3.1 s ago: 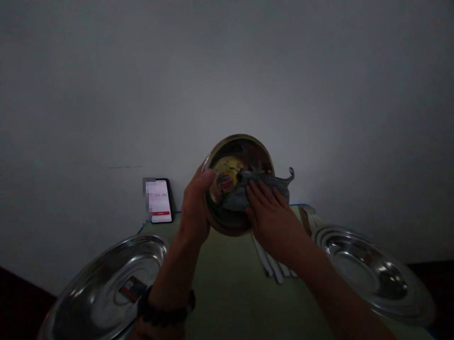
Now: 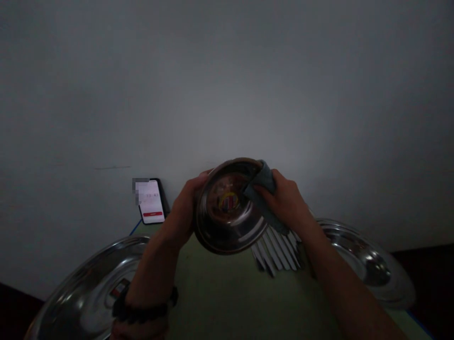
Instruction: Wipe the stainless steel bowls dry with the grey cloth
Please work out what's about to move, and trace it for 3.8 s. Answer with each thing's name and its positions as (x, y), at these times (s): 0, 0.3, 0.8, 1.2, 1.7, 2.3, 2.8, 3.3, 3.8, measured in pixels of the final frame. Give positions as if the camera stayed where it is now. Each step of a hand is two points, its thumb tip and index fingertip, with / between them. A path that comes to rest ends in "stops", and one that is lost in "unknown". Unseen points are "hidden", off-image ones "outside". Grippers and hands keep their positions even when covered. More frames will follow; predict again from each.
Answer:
steel bowl with round yellow sticker: (232, 206) (236, 201) (233, 175) (233, 205) (237, 194) (227, 196) (231, 216) (244, 184) (232, 189)
grey cloth: (265, 192) (266, 185) (250, 199) (266, 186) (273, 177) (260, 185) (261, 185) (263, 183) (255, 190)
left hand: (207, 173)/(224, 173) (212, 177)/(226, 166) (219, 182)/(204, 162) (220, 193)/(226, 175) (216, 185)/(226, 167) (211, 188)/(216, 169) (238, 206)/(238, 186) (221, 183)/(227, 162) (215, 186)/(218, 164)
right hand: (258, 186)/(262, 184) (258, 176)/(267, 178) (247, 188)/(248, 185) (259, 184)/(265, 183) (265, 173)/(271, 172) (256, 183)/(260, 178) (259, 187)/(257, 181) (259, 177)/(258, 179) (248, 187)/(251, 186)

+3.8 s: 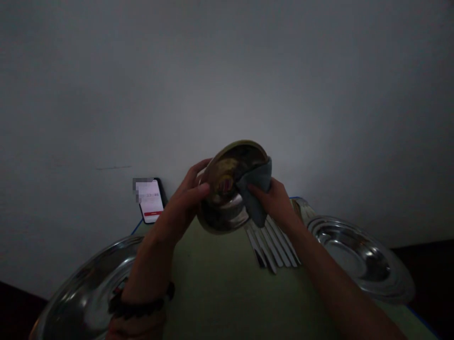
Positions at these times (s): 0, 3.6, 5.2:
steel bowl with round yellow sticker: (233, 187) hidden (280, 210)
grey cloth: (255, 188) (250, 188) (232, 266)
stack of nested steel bowls: (357, 258) (357, 258) (350, 246)
right hand: (248, 185)/(251, 184) (239, 205)/(229, 176) (370, 242)/(365, 242)

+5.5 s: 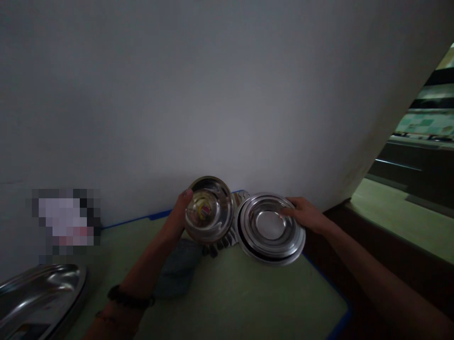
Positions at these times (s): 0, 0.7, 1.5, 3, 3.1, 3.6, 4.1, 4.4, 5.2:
steel bowl with round yellow sticker: (209, 209) (219, 218) hidden hidden hidden hidden hidden hidden hidden
grey cloth: (177, 269) (177, 269) (177, 269) (177, 269) (177, 269) (178, 272) (171, 284) (170, 291) (199, 202)
stack of nested steel bowls: (270, 225) (220, 222) (269, 220) (261, 229) stops
steel bowl with black rectangular label: (37, 300) (37, 300) (37, 300) outside outside outside (90, 251) (118, 239) (144, 261)
left hand: (190, 190)/(200, 188) (190, 190)/(216, 197) (213, 227)/(214, 225) (79, 285)/(80, 286) (69, 283)/(74, 282) (41, 248)/(47, 242) (98, 255)/(111, 239) (117, 252)/(128, 236) (136, 258)/(140, 236)
right hand: (280, 211)/(277, 212) (233, 201)/(241, 185) (276, 209)/(279, 211) (146, 302)/(141, 285) (146, 302)/(141, 284) (154, 310)/(148, 281) (175, 317)/(162, 298) (179, 297)/(173, 298) (198, 196)/(199, 195)

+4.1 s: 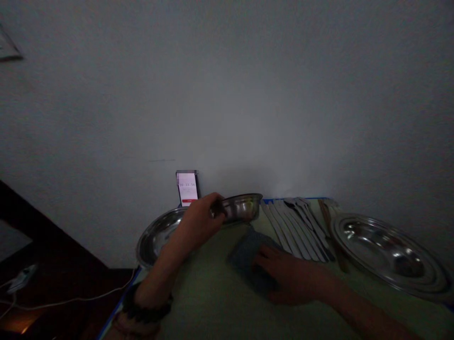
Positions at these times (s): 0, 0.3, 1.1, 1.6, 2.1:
grey cloth: (254, 260) (255, 265) (286, 194) (271, 189) (260, 203)
steel bowl with black rectangular label: (233, 209) (238, 206) (244, 231) (248, 215) (248, 215)
left hand: (221, 213)/(225, 205) (227, 216)/(231, 207) (233, 226)/(233, 209) (256, 200)/(242, 165) (259, 178)/(255, 181)
right hand: (269, 292)/(254, 269) (274, 276)/(267, 273) (299, 186)/(296, 186) (286, 173)/(284, 171) (288, 178)/(275, 168)

